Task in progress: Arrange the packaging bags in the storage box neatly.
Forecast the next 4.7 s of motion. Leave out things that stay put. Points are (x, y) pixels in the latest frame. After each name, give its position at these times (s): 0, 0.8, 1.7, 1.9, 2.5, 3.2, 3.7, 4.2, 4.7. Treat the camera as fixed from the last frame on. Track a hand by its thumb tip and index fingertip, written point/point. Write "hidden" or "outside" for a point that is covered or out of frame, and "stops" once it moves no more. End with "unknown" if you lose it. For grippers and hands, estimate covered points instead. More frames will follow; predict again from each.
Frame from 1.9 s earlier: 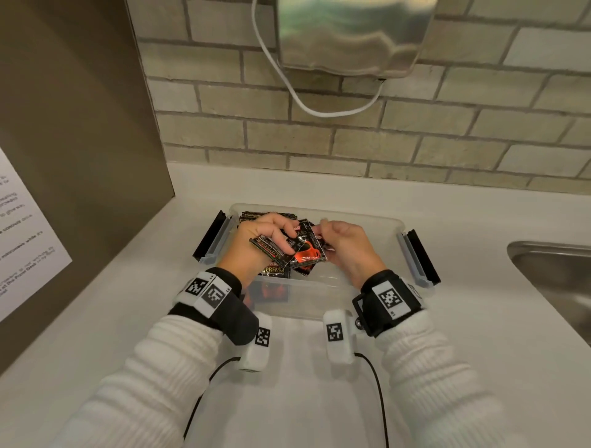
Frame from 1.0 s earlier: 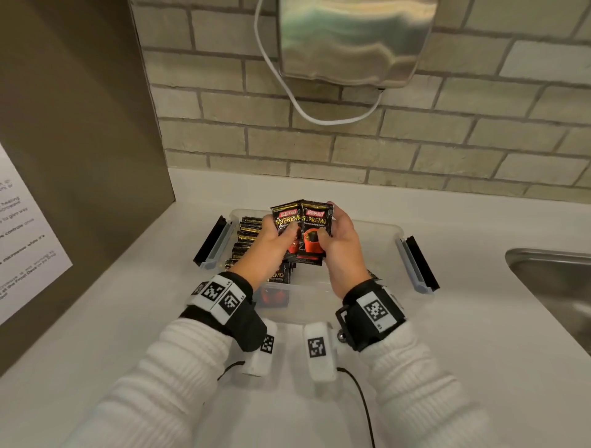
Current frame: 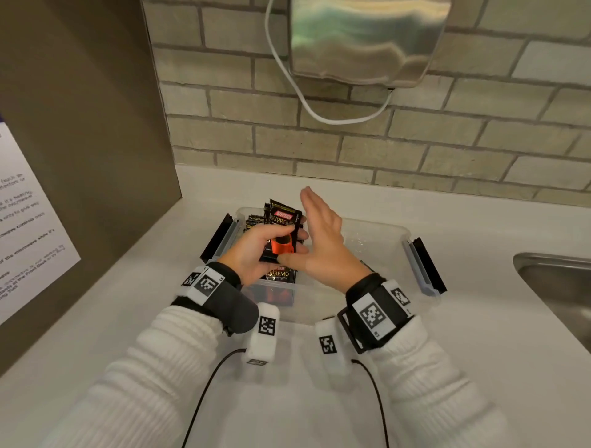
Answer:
bunch of black coffee sachets: (282, 232) (294, 228) (281, 286) (277, 288) (280, 293) stops
bunch of black coffee sachets: hidden hidden hidden hidden (367, 282) (357, 266) (349, 254) (300, 223) (302, 225)
left hand: (294, 228)/(309, 228) (300, 238)/(302, 240) (257, 243)/(246, 229) (264, 260)/(248, 231) (253, 252)/(248, 232) (233, 241)/(243, 219) (237, 240)/(244, 221) (309, 226)/(323, 221) (302, 227)/(313, 225)
right hand: (276, 252)/(304, 187) (282, 256)/(296, 195) (291, 280)/(293, 274) (285, 282)/(290, 278) (337, 259)/(332, 254) unknown

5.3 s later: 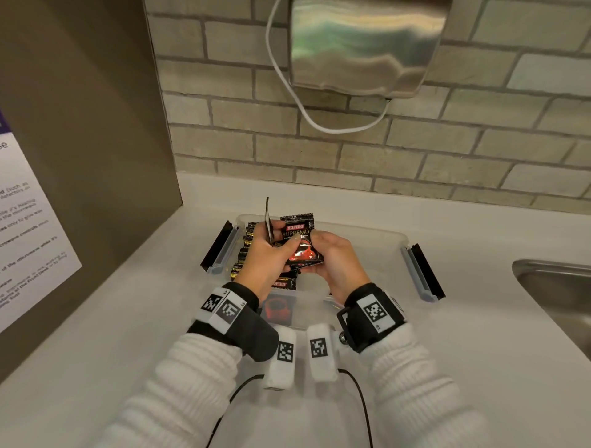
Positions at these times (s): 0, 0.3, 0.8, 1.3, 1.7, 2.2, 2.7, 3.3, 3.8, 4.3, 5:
bunch of black coffee sachets: (295, 238) (302, 238) (289, 234) (294, 236) (297, 239) (294, 242) (295, 245) (299, 236) (292, 247) (286, 239) (280, 238)
left hand: (297, 233)/(286, 222) (292, 229)/(296, 224) (295, 235)/(297, 231) (277, 237)/(280, 228) (281, 229)/(283, 229) (284, 226)/(285, 227) (285, 234)/(286, 226) (279, 220)/(285, 219) (272, 229)/(292, 207) (291, 224)/(304, 231) (291, 243)/(290, 228)
right hand: (310, 232)/(296, 235) (316, 235)/(312, 219) (291, 233)/(286, 241) (327, 227)/(318, 226) (307, 238)/(304, 227) (311, 237)/(301, 236) (304, 242)/(307, 246) (325, 234)/(316, 226) (294, 245)/(297, 231) (286, 238)/(303, 197) (273, 264)/(279, 202)

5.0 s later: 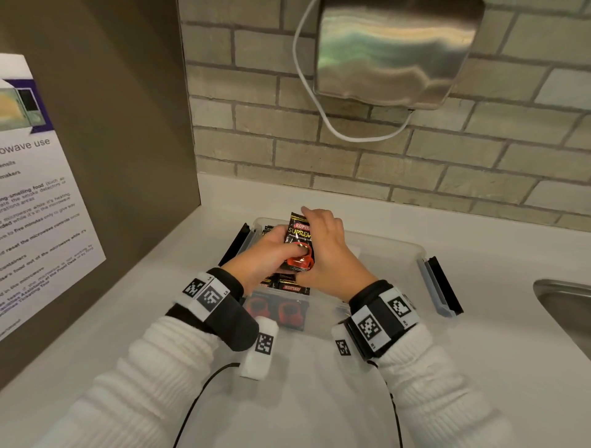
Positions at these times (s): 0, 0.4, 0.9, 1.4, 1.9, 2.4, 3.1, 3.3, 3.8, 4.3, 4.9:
bunch of black coffee sachets: (298, 243) (292, 244) (305, 273) (291, 303) (292, 303) (287, 308) stops
single black coffee sachet: hidden hidden hidden hidden hidden hidden (358, 301) (361, 312) (367, 324) (381, 269) (274, 263)
left hand: (308, 248)/(307, 234) (300, 245)/(291, 225) (293, 250)/(296, 252) (287, 270)/(289, 272) (287, 272)/(293, 263) (291, 282)/(293, 280) (278, 243)/(288, 242) (273, 242)/(285, 241) (268, 240)/(281, 238) (267, 239)/(280, 237) (255, 283)/(254, 270)
right hand: (290, 269)/(299, 207) (295, 239)/(292, 220) (312, 275)/(317, 271) (307, 286)/(302, 286) (306, 286)/(304, 289) (312, 294)/(308, 289) (367, 303)/(363, 284) (364, 313)/(349, 290) (371, 322)/(373, 315) (384, 259)/(383, 265) (293, 251)/(288, 249)

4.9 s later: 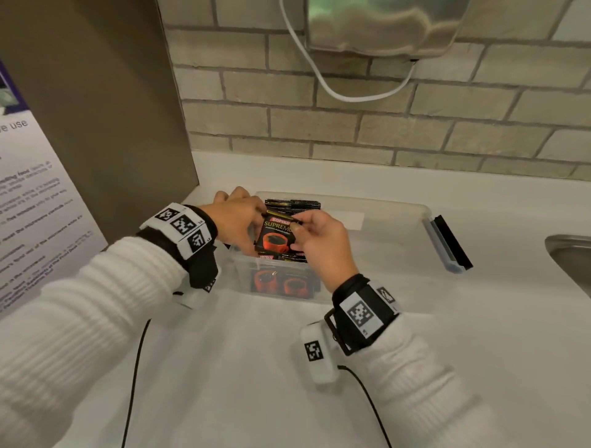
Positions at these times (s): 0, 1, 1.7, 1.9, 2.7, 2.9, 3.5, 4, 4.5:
single black coffee sachet: (276, 236) (257, 273) stops
single black coffee sachet: hidden hidden (299, 278) (299, 278) (299, 278) (299, 276) (314, 240) (303, 279) (312, 270)
left hand: (259, 257)/(257, 244) (262, 239)/(259, 241) (287, 256)/(281, 251) (287, 256)/(283, 253) (287, 257)/(292, 251) (286, 255)/(288, 251) (287, 248)/(286, 245) (291, 252)/(290, 249) (294, 251)/(295, 240)
right hand: (294, 222)/(290, 220) (267, 255)/(266, 251) (317, 254)/(330, 267) (311, 251)/(327, 265) (308, 263)/(308, 258) (306, 262)/(305, 257) (330, 227)/(328, 225) (305, 261)/(298, 261) (332, 256)/(334, 265)

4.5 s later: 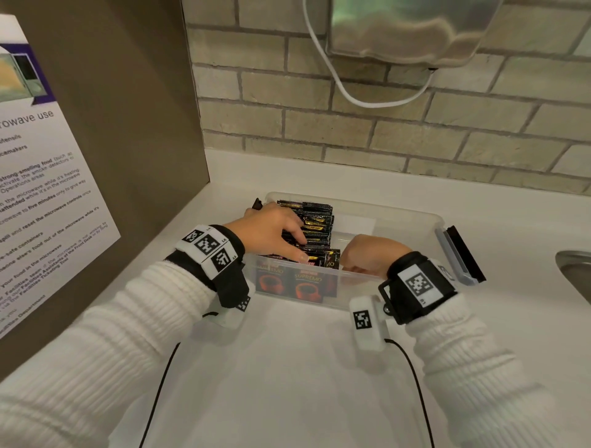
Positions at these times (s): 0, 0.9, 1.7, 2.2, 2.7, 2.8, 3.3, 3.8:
clear plastic storage box: (350, 253) (350, 253) (350, 253) (350, 253) (352, 244) (348, 239) (283, 196) (259, 186)
single black coffee sachet: (323, 273) (310, 283) (310, 274) (310, 274) (310, 274) (310, 274) hidden hidden
left hand: (306, 253)/(306, 243) (280, 225)/(292, 224) (267, 235)/(284, 202) (245, 214)/(234, 211) (258, 228)/(257, 234) (252, 222)/(250, 230) (212, 195)/(207, 205) (198, 185)/(186, 198)
right hand: (342, 260)/(344, 270) (345, 266)/(341, 261) (330, 237)/(330, 229) (381, 219)/(372, 213) (430, 241)/(436, 253) (422, 233)/(422, 245) (348, 195)/(349, 206) (326, 190)/(325, 193)

